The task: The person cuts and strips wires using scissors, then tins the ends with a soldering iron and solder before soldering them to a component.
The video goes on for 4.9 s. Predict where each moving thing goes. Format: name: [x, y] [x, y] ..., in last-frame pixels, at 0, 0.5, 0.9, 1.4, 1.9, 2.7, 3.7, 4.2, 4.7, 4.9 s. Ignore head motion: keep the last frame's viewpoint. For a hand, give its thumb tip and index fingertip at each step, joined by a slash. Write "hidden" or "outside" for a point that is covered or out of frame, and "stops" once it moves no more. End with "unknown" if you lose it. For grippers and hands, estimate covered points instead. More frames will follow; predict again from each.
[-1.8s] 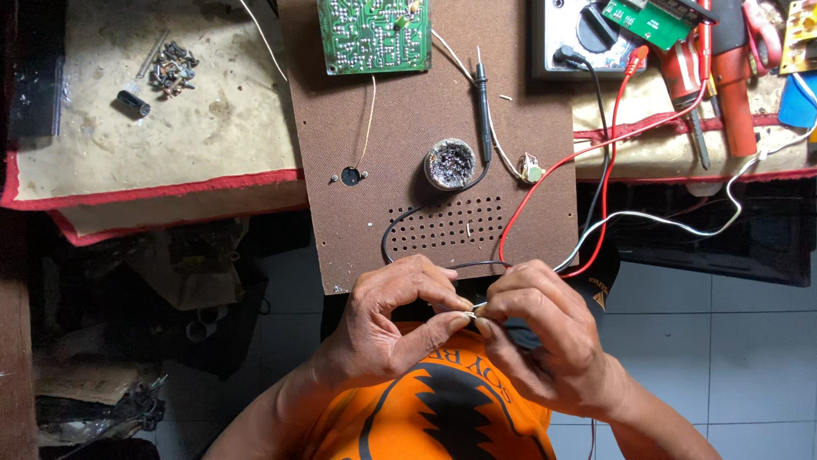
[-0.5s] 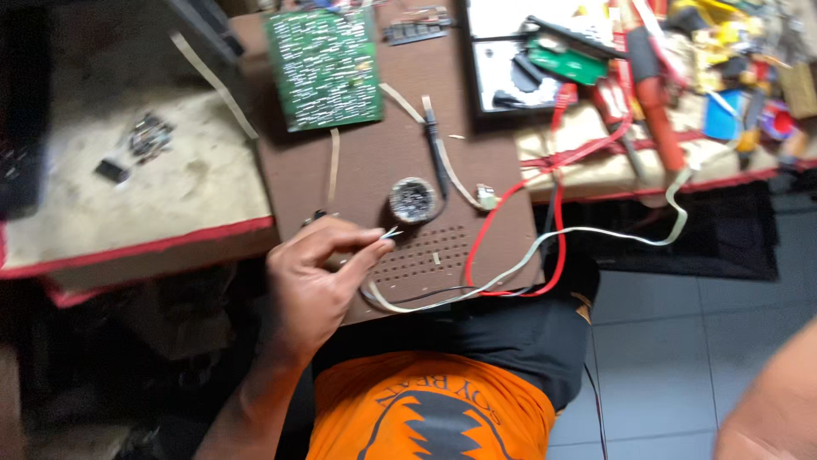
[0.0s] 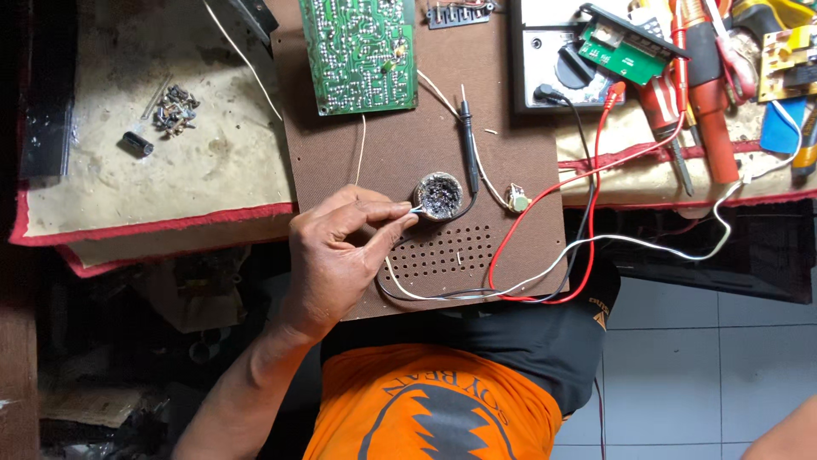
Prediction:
white two-core wire: [564, 252] [556, 251] [560, 248] [584, 236] [583, 234] [580, 236] [573, 237] stops
wooden-handled soldering iron: hidden [701, 286] [556, 278] [540, 262] [535, 264] [533, 265] stops

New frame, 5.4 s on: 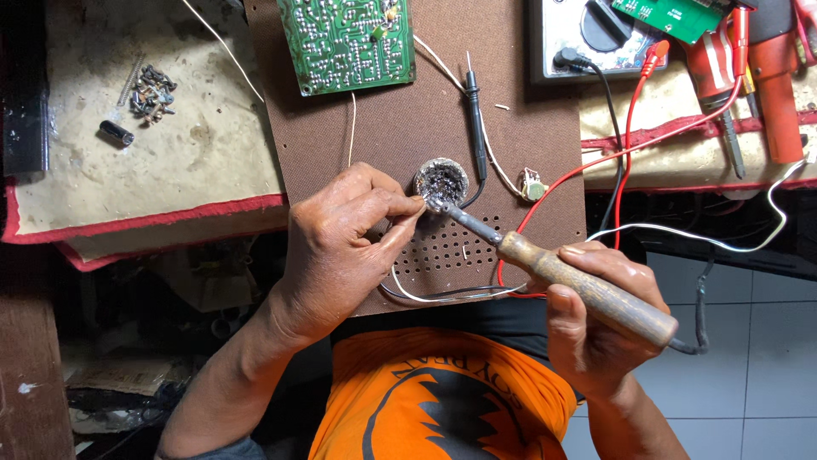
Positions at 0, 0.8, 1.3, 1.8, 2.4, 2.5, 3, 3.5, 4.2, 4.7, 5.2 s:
wooden-handled soldering iron: [554, 268] [572, 267] [580, 270] [573, 274] [566, 274] [563, 272] [552, 267] [546, 266] [547, 268] [545, 267] [552, 267]
right hand: [560, 292]/[576, 263] [583, 294]/[598, 258] [594, 293]/[611, 264] [582, 294]/[595, 267] [571, 292]/[584, 267] [569, 294]/[583, 265] [560, 290]/[575, 261] [556, 287]/[568, 259] [556, 291]/[570, 260] [552, 288]/[568, 258] [561, 291]/[575, 261]

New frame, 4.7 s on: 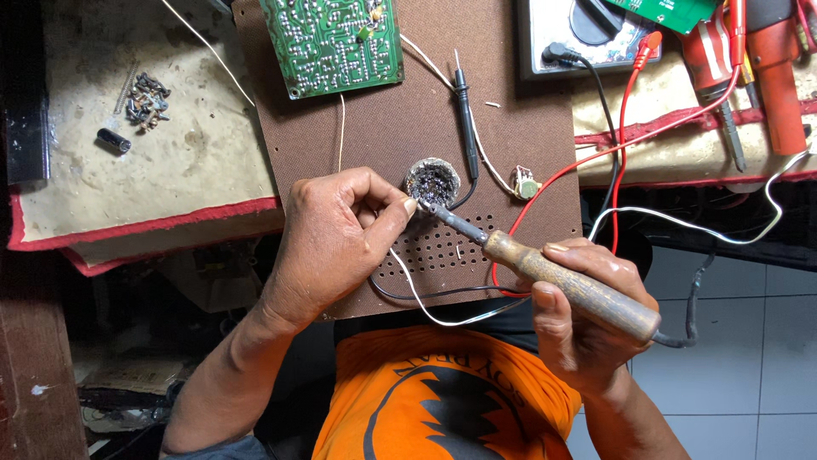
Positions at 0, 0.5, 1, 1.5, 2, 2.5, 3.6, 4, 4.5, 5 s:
wooden-handled soldering iron: [537, 266] [544, 267] [541, 266] [570, 272] [559, 274] [550, 273] [541, 269] [540, 268] [543, 269] [548, 275]
left hand: [407, 201]/[400, 219] [408, 202]/[401, 217] [408, 203]/[404, 219] [410, 203]/[403, 216] [405, 201]/[403, 206] [406, 203]/[407, 203] [408, 203]/[411, 206] stops
right hand: [545, 288]/[561, 257] [552, 290]/[567, 259] [549, 292]/[565, 260] [581, 294]/[595, 266] [570, 297]/[586, 271] [559, 295]/[574, 267] [549, 291]/[563, 264] [546, 290]/[562, 263] [550, 294]/[564, 263] [561, 298]/[574, 269]

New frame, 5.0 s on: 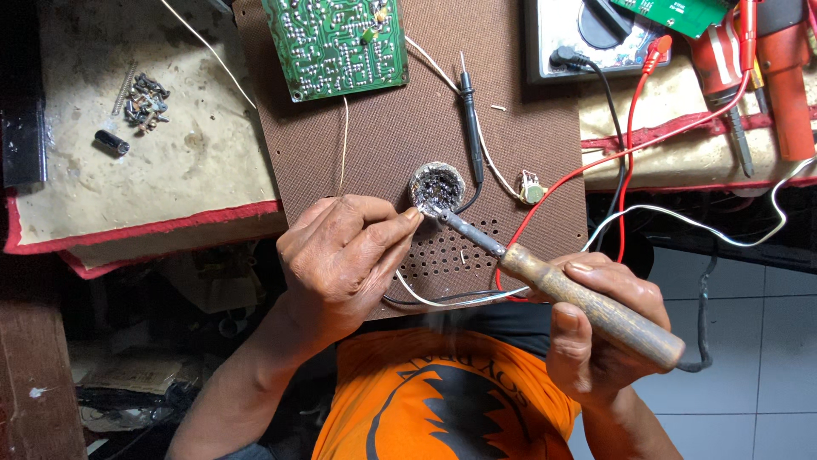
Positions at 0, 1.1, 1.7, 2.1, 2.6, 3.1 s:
wooden-handled soldering iron: [555, 282] [552, 284] [558, 292] [550, 296] [549, 297] [567, 298]
right hand: [568, 307]/[581, 276] [566, 308]/[581, 281] [572, 321]/[586, 286] [563, 323]/[577, 288] [563, 326]/[574, 290] [584, 331]/[597, 294]

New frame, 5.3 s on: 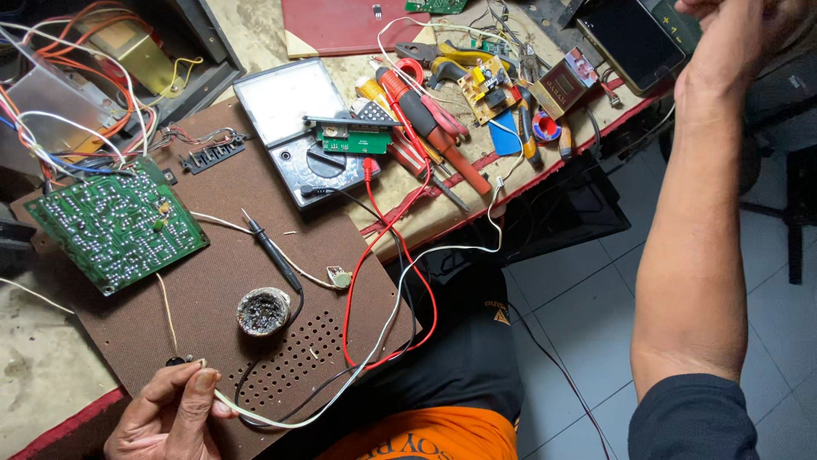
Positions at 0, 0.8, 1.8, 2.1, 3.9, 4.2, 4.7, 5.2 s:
white two-core wire: [398, 291] [392, 297] [283, 409] [278, 448] [348, 338] [363, 331] [403, 290] [394, 288]
red and gold cigarette pack: [566, 82] [567, 57] outside [332, 421] hidden hidden hidden hidden
left hand: [209, 370]/[198, 366] [208, 383]/[200, 377] [205, 433]/[185, 414] outside/[156, 417] outside [255, 389]/[233, 361] [240, 369]/[222, 362] [230, 368]/[219, 367]
right hand: outside [533, 91]/[567, 28] outside [321, 459]/[282, 439] [268, 447]/[255, 458] [304, 435]/[262, 449] [394, 390]/[361, 372] [528, 117]/[545, 104]

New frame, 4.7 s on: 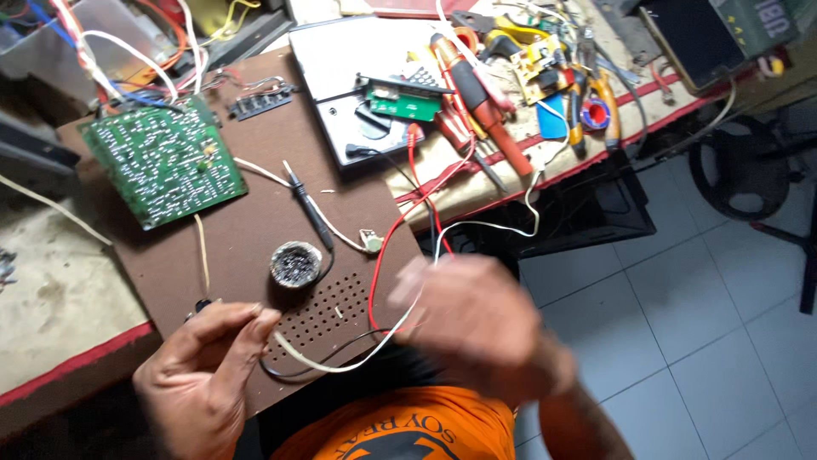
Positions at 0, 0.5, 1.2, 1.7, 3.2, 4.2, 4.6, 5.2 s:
white two-core wire: [434, 262] [427, 258] [412, 262] [417, 262] [410, 271] [403, 268] stops
yellow and grey wire cutters: [583, 89] [580, 93] [610, 17] outside [554, 224] [385, 324] stops
red solder spool: [595, 115] [595, 115] [592, 74] [573, 108] stops
left hand: [269, 319]/[253, 310] [260, 317]/[250, 314] [260, 307]/[255, 303] [257, 308]/[248, 305] [276, 307]/[276, 302] [315, 313]/[326, 310] [313, 315]/[325, 315] [317, 318]/[327, 323]
right hand: [430, 352]/[396, 332] [574, 105]/[593, 93] [619, 28]/[606, 54] outside/[619, 6] [565, 265]/[519, 259] [392, 356]/[377, 342] stops

